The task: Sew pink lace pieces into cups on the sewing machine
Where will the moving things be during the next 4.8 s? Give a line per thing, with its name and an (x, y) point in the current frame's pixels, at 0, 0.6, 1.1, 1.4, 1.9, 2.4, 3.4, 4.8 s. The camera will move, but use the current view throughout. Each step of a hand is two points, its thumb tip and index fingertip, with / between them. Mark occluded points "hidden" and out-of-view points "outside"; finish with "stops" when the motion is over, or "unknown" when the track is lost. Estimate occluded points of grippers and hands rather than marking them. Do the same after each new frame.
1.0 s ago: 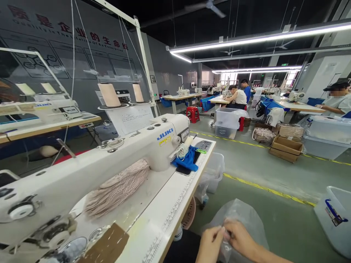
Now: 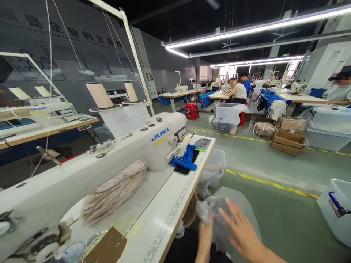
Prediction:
clear plastic bag with lilac fabric: (230, 218) (210, 179) stops
pink lace piece: outside outside outside outside (203, 262) (223, 216) (214, 204) (226, 210)
left hand: (216, 211)/(217, 208) outside outside outside (197, 260)/(196, 248) (207, 209)/(211, 208) (191, 196)/(196, 202) (222, 208)/(223, 208)

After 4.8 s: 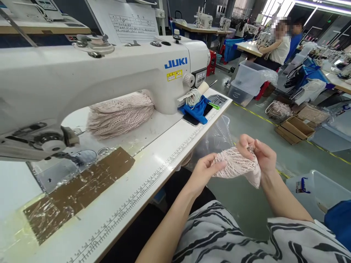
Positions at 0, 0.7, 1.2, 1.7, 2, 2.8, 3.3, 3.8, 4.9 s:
pink lace piece: (237, 164) (230, 164) (225, 154) (227, 143) (233, 133) (245, 128) (226, 130) (213, 130) (182, 135)
left hand: (228, 162)/(227, 162) (220, 156)/(224, 156) (222, 143)/(220, 142) (230, 131)/(228, 129) (233, 120)/(230, 122) (246, 115)/(248, 114) (221, 107)/(222, 113) (210, 107)/(205, 112) (172, 119)/(174, 118)
right hand: (255, 141)/(246, 148) (249, 143)/(243, 148) (246, 153)/(244, 135) (247, 143)/(242, 130) (251, 132)/(249, 127) (267, 121)/(260, 121) (254, 121)/(249, 123) (240, 117)/(234, 120) unknown

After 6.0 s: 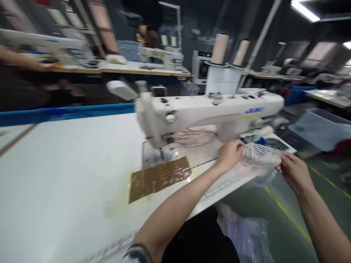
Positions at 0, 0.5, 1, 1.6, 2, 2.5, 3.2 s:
pink lace piece: (260, 158) (323, 165) (345, 203) (320, 194) (289, 189) (275, 183) (283, 179)
left hand: (242, 147)/(247, 146) (256, 163)/(261, 162) (307, 196)/(309, 169) (330, 192)/(316, 189) (300, 174)/(296, 177) (285, 164)/(280, 164) (313, 162)/(301, 161)
right hand: (279, 153)/(277, 155) outside/(349, 151) outside outside (342, 190)/(330, 190) (323, 181)/(311, 181) (318, 172)/(318, 178)

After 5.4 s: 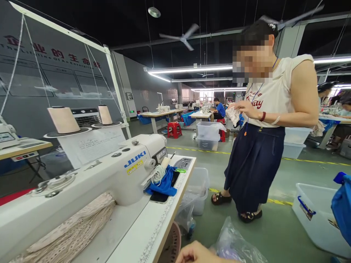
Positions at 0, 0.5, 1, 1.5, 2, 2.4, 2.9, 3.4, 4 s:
right hand: outside outside outside outside (46, 247)/(60, 244) outside outside outside outside

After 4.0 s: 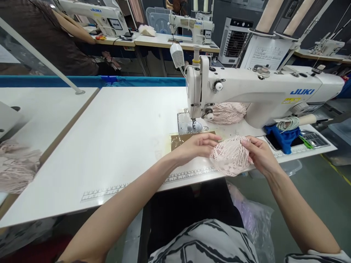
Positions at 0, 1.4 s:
right hand: (242, 141)/(242, 147) (217, 187)/(208, 176)

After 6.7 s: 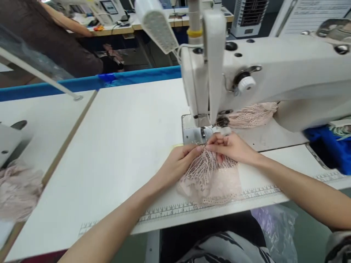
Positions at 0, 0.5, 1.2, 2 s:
pink lace piece: (211, 178) (209, 180) (210, 180) (211, 190)
left hand: (204, 145)/(199, 161) (205, 154)/(197, 164) (201, 158)/(204, 156) (208, 168)/(206, 174)
right hand: (205, 148)/(209, 151) (204, 150)/(208, 151) (210, 160)/(206, 157) (212, 163)/(211, 167)

